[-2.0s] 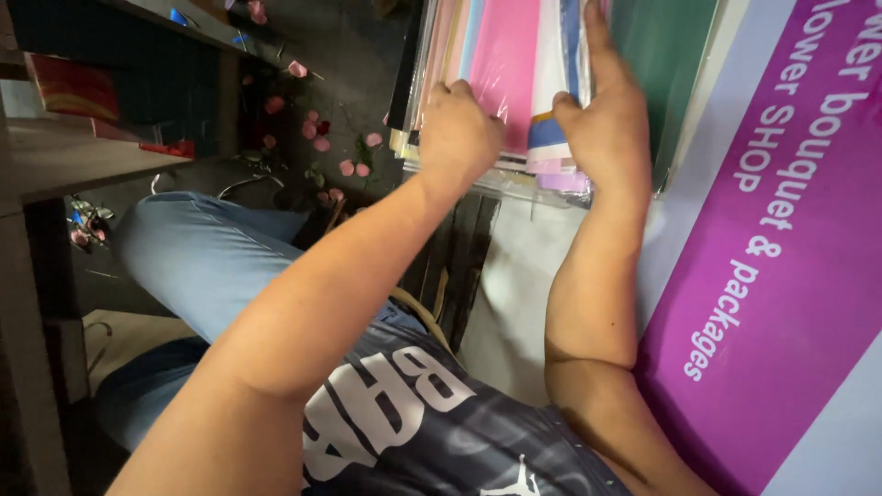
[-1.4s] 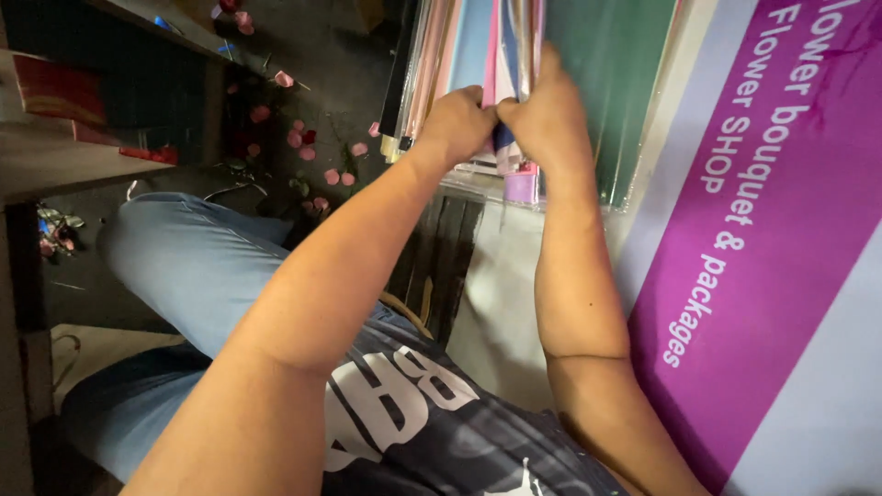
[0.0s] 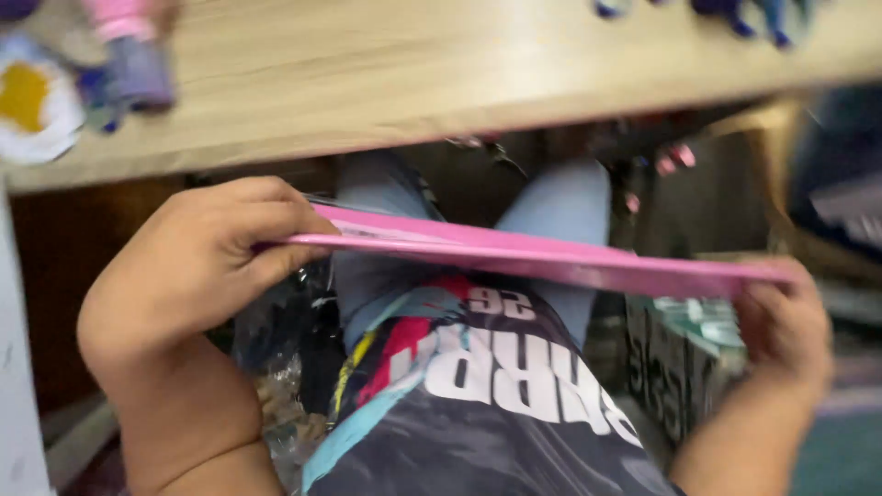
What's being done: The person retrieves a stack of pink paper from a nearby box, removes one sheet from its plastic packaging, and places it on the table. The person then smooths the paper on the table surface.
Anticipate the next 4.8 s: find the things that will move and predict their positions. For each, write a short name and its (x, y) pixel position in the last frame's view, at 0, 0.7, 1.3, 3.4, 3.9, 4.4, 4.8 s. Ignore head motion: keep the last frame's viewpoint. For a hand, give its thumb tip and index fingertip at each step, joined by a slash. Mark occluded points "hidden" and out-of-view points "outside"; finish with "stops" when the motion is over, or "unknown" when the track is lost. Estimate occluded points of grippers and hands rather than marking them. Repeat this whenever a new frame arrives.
pack of pink paper in clear plastic: (531, 256) (460, 72) (420, 89) (427, 105) (423, 106) (425, 111) (420, 123)
left hand: (321, 250)/(335, 232) outside (331, 99)/(315, 44) unknown
right hand: (753, 283)/(759, 270) (613, 195)/(627, 166) (551, 163)/(545, 157) (455, 208)/(455, 162) (418, 211)/(408, 189) (435, 240)/(413, 228) (478, 222)/(464, 199)

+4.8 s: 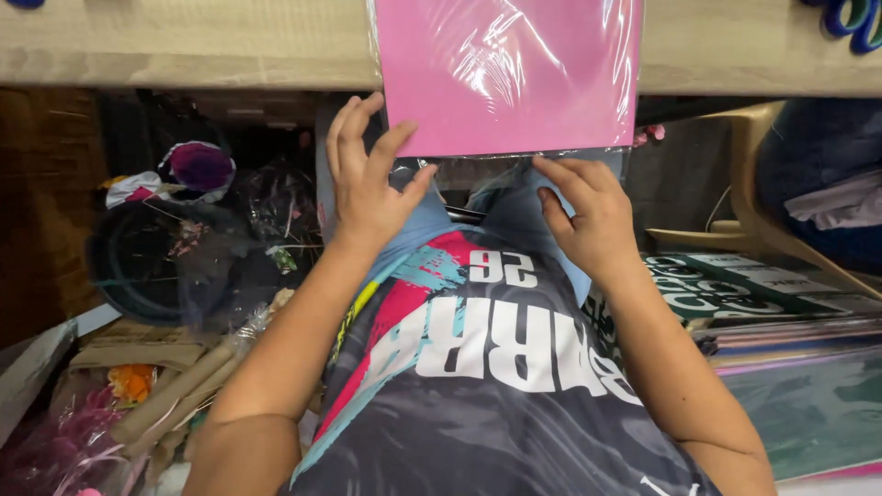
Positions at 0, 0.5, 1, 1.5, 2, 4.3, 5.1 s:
pack of pink paper in clear plastic: (507, 62) (506, 75) (503, 62) (518, 38) (524, 40) (621, 194) (421, 154)
left hand: (431, 159)/(412, 126) (422, 149)/(423, 148) (422, 138)/(414, 109) (427, 68)/(409, 26) (435, 50)/(405, 12) (505, 165)/(503, 151) (472, 162)/(474, 174)
right hand: (546, 190)/(538, 163) (566, 156)/(536, 149) (532, 118)/(527, 105) (547, 103)/(542, 91) (549, 97)/(553, 83) (771, 243)/(774, 195) (457, 214)/(464, 196)

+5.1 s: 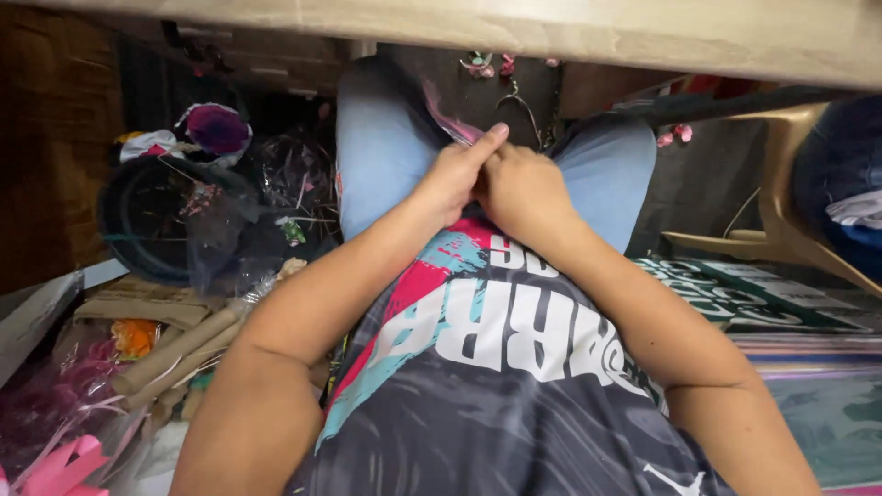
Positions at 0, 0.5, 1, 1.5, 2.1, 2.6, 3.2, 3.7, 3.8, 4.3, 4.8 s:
pack of pink paper in clear plastic: (452, 121) (457, 136) (472, 133) (464, 119) (470, 127) (469, 125) (474, 115) (488, 123) (487, 119) (473, 119) (479, 111)
left hand: (505, 132)/(504, 148) (460, 154)/(461, 162) (461, 145)/(469, 145) (459, 135)/(467, 139) (456, 140)/(466, 138) (453, 136)/(463, 136) (446, 131)/(457, 135) (448, 137)/(456, 147) (440, 144)/(449, 152) (465, 154)/(461, 147) (473, 153)/(469, 142)
right hand: (484, 186)/(492, 169) (484, 199)/(475, 164) (489, 143)/(491, 132) (486, 129)/(488, 124) (492, 134)/(494, 135) (501, 139)/(505, 133) (536, 145)/(548, 140) (552, 149)/(570, 145) (557, 150)/(571, 154) (541, 155)/(538, 155) (553, 136)/(566, 133)

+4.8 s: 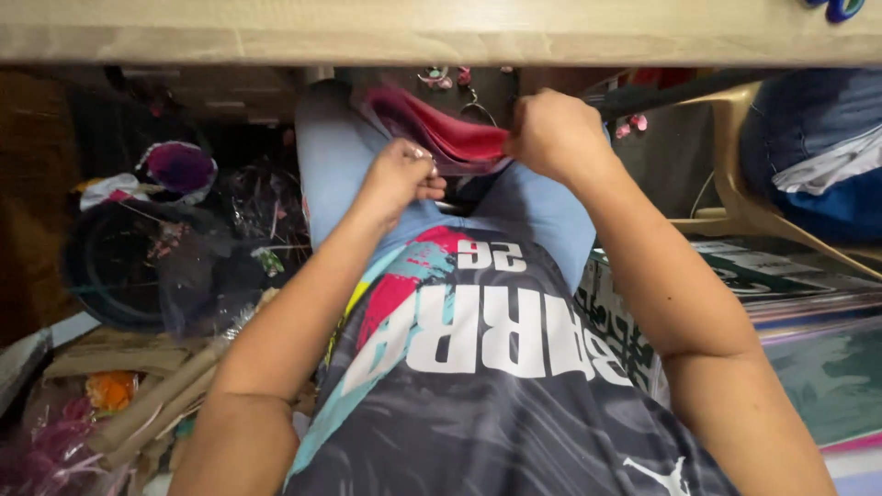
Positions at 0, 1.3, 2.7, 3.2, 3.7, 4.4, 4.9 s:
pack of pink paper in clear plastic: (434, 130) (432, 123) hidden hidden hidden (478, 174) (472, 155)
single pink paper sheet: hidden hidden hidden hidden outside outside (514, 4)
left hand: (434, 170)/(429, 160) (442, 164)/(439, 154) (433, 180)/(430, 175) (448, 184)/(450, 179) (435, 164)/(437, 153) (435, 182)/(441, 188) (440, 177)/(438, 176)
right hand: (506, 146)/(519, 141) (471, 173)/(484, 162) unknown

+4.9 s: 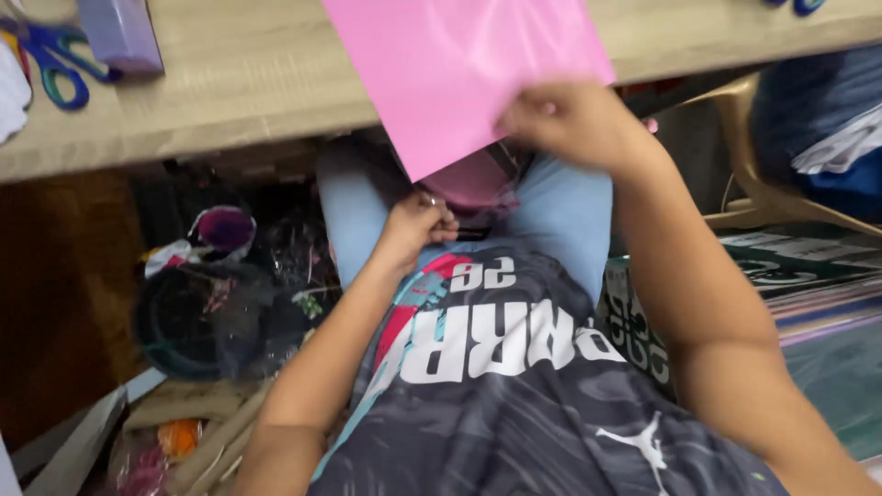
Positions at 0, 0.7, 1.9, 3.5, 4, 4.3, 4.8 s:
pack of pink paper in clear plastic: (471, 185) (445, 195) (482, 227) hidden hidden hidden (807, 388)
single pink paper sheet: (462, 62) (487, 94) (487, 94) (487, 94) (478, 62) (459, 59) (450, 45)
left hand: (444, 208)/(443, 208) (428, 198)/(428, 193) (363, 209)/(350, 204) (468, 130)/(439, 78) (444, 161)/(425, 84) (440, 161)/(421, 86) (428, 178)/(429, 87)
right hand: (504, 121)/(502, 125) (489, 231)/(489, 220) (592, 239)/(599, 231) unknown

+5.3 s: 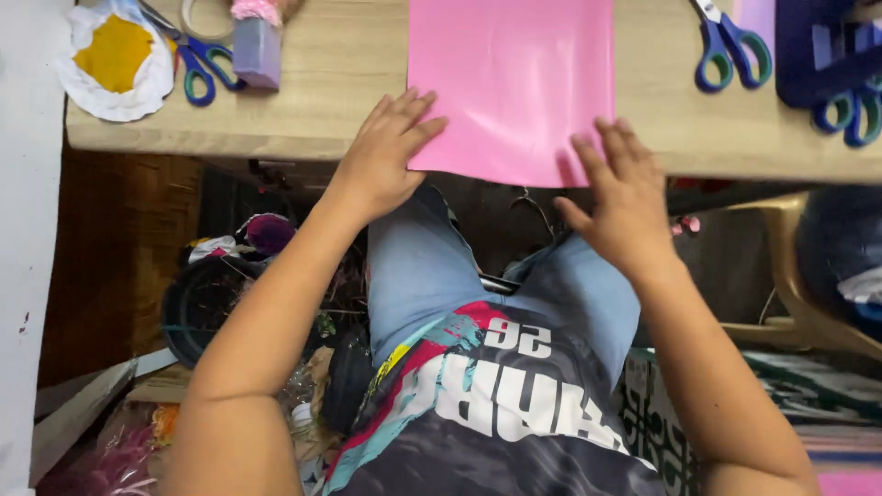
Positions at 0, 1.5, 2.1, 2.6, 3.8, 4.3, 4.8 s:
single pink paper sheet: (510, 76) (508, 38) (509, 51) (506, 54) (515, 26) stops
left hand: (418, 170)/(449, 117) (429, 55)/(398, 11) (446, 83)/(420, 19) (441, 77)/(412, 16) (438, 76)/(421, 27) (432, 65)/(401, 14) (295, 18)/outside
right hand: (566, 203)/(581, 142) (612, 69)/(619, 48) (589, 86)/(629, 35) (584, 92)/(627, 37) (595, 74)/(627, 37) (607, 68)/(626, 38) (613, 67)/(628, 42)

